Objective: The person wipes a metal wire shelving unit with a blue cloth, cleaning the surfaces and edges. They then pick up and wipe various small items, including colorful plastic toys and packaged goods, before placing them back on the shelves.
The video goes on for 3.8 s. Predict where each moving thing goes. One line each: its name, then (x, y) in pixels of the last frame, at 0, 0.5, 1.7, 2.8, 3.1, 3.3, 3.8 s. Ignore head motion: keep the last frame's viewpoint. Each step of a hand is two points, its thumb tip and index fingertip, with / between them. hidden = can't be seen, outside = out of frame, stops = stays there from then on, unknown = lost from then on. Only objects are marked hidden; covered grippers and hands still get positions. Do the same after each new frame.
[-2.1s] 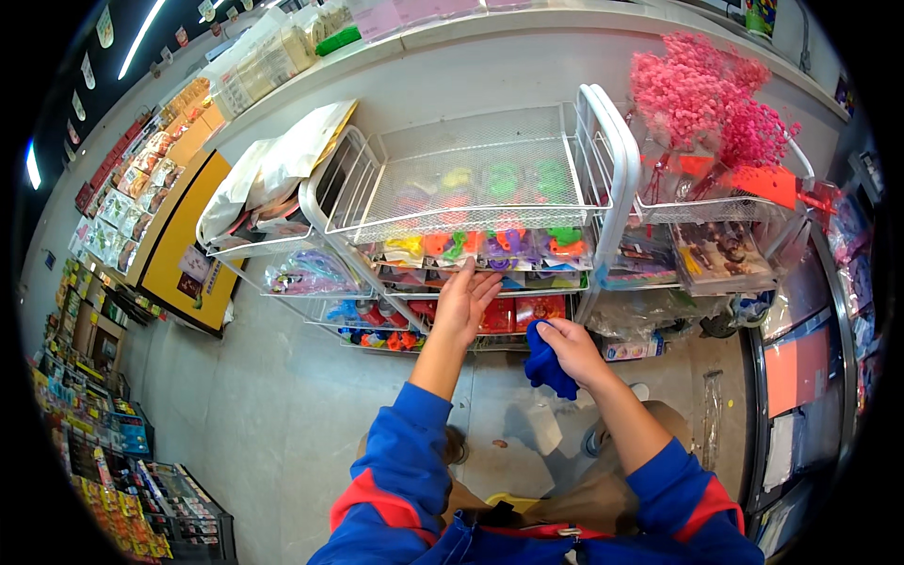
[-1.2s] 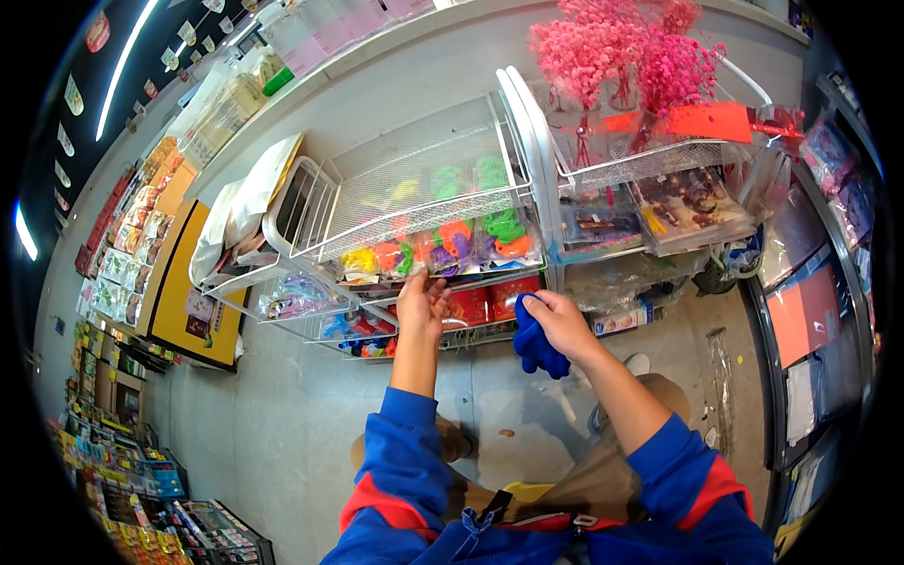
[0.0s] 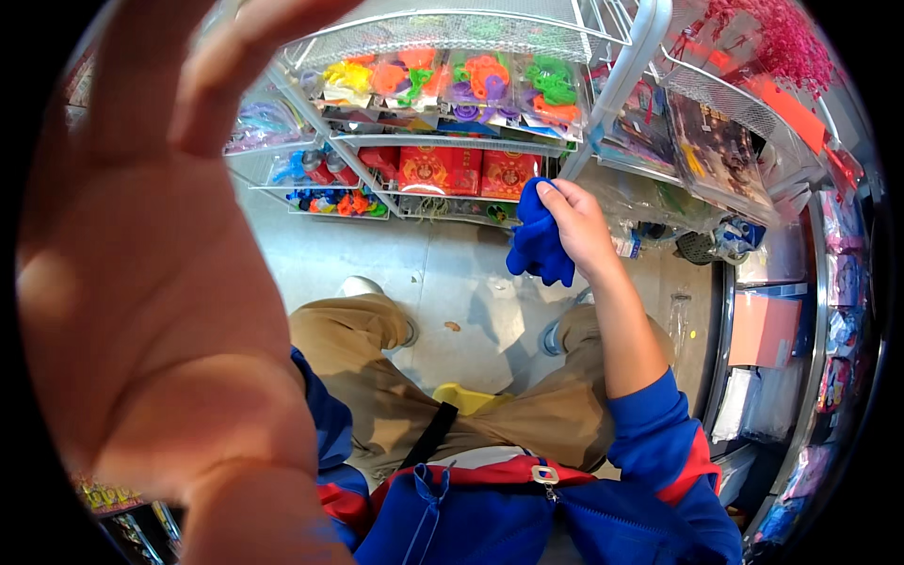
blue cloth: (538, 240) (537, 240) (524, 263) (575, 234) (544, 280) (541, 287) (534, 285)
sheet of packaged green, yellow and orange toys: (449, 78) (449, 78) (450, 109) (403, 200) (389, 242) (389, 261) (385, 276)
left hand: (156, 474)/(119, 106) (418, 118)/(431, 129) (421, 156)/(427, 158) (347, 270)/(354, 263) (336, 307)/(343, 291) (343, 319)/(350, 314) (350, 321)/(358, 313)
right hand: (539, 184)/(530, 199) (536, 190)/(530, 208) (507, 222)/(509, 230) (584, 195)/(570, 191) (547, 206)/(530, 213) (524, 221)/(510, 235) (527, 230)/(529, 239)

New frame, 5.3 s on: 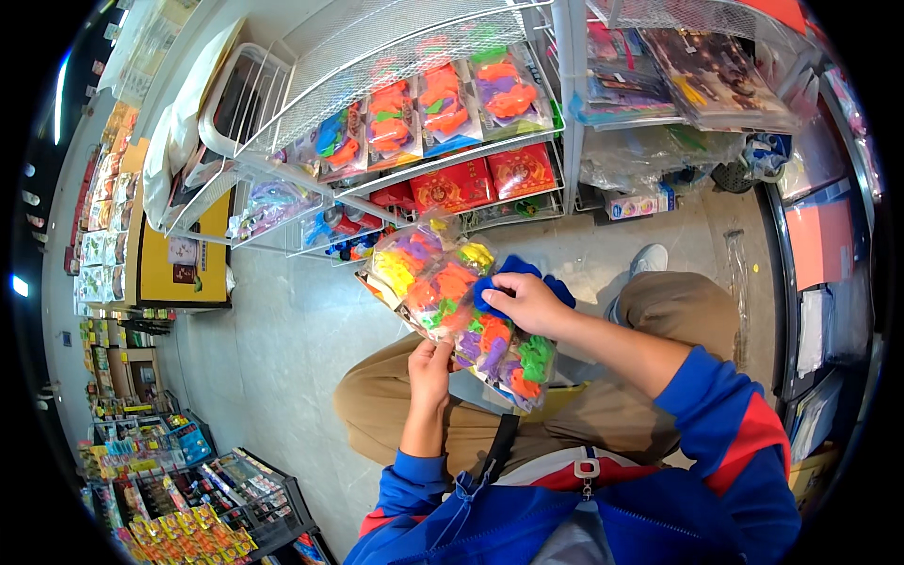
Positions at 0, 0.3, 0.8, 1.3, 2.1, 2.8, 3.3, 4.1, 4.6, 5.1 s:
blue cloth: (520, 280) (504, 264) (474, 240) (486, 237) (508, 256) (501, 288) (533, 234) (505, 235) (520, 234) (503, 256)
sheet of packaged green, yellow and orange toys: (459, 311) (470, 312) (479, 307) (471, 312) (457, 318) (401, 309) (379, 315) (381, 311) (371, 310) (400, 314)
left hand: (449, 337)/(456, 336) (461, 336)/(470, 334) (468, 338)/(476, 336) (445, 349)/(452, 349) (422, 355)/(430, 353) (351, 355)/(357, 343) (336, 358)/(341, 347) (334, 355)/(339, 344) (328, 358)/(335, 345) (349, 363)/(358, 346)
right hand: (485, 297)/(487, 296) (476, 283)/(475, 269) (479, 233)/(467, 229) (485, 246)/(483, 246) (509, 205)/(507, 214) (476, 266)/(478, 276) (486, 262)/(490, 266) (491, 225)/(484, 236) (517, 201)/(511, 214) (498, 226)/(493, 233)

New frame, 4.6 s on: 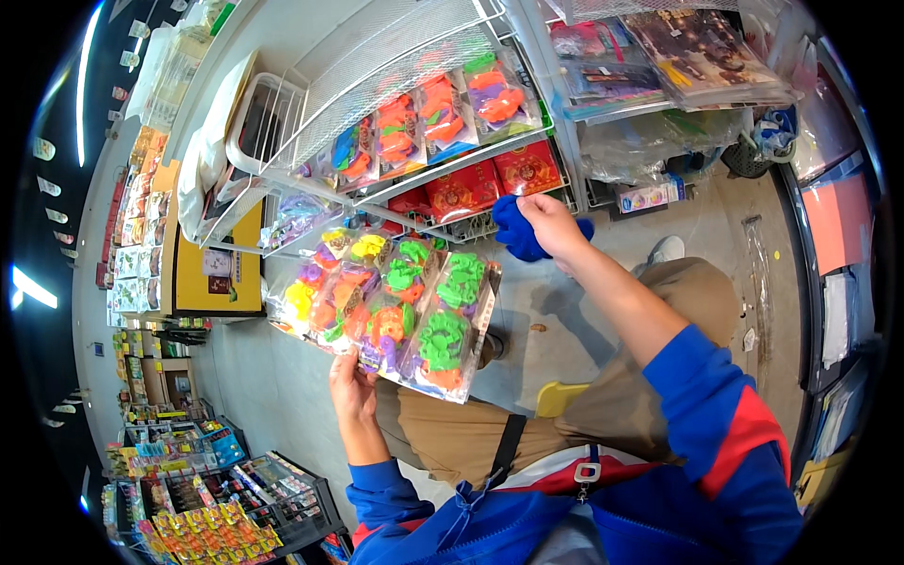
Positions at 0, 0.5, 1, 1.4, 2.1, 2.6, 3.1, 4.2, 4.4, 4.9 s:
blue cloth: (525, 230) (510, 252) (527, 242) (544, 276) (554, 281) (549, 287) (509, 277) (525, 297) (515, 249) (509, 251)
sheet of packaged green, yellow and orange toys: (388, 307) (414, 309) (415, 324) (317, 335) (423, 391) (448, 397) (419, 394) hidden hidden hidden
left hand: (350, 351)/(357, 340) (369, 355)/(377, 340) (371, 357)/(378, 343) (307, 377)/(307, 371) (428, 413)/(431, 408) (462, 423)/(464, 419) (401, 385)/(391, 381) (507, 253)/(505, 252) (496, 256)/(494, 232) (383, 190)/(385, 191)
right hand: (520, 199)/(516, 212) (503, 224)/(500, 231) (507, 253)/(513, 254) (509, 220)/(511, 215) (544, 257)/(550, 256) (542, 261)/(549, 263) (520, 253)/(526, 251) (511, 278)/(503, 285) (510, 233)/(488, 247) (512, 211)/(496, 239)

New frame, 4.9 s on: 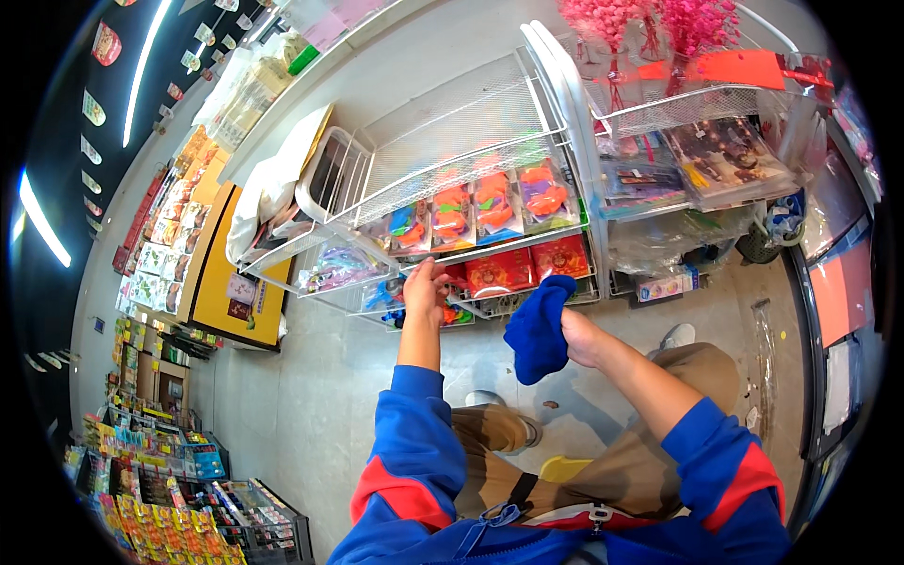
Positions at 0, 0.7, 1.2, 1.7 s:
left hand: (428, 260)/(428, 261) (408, 254)/(410, 255) (404, 246)/(408, 249) (434, 249)/(443, 251)

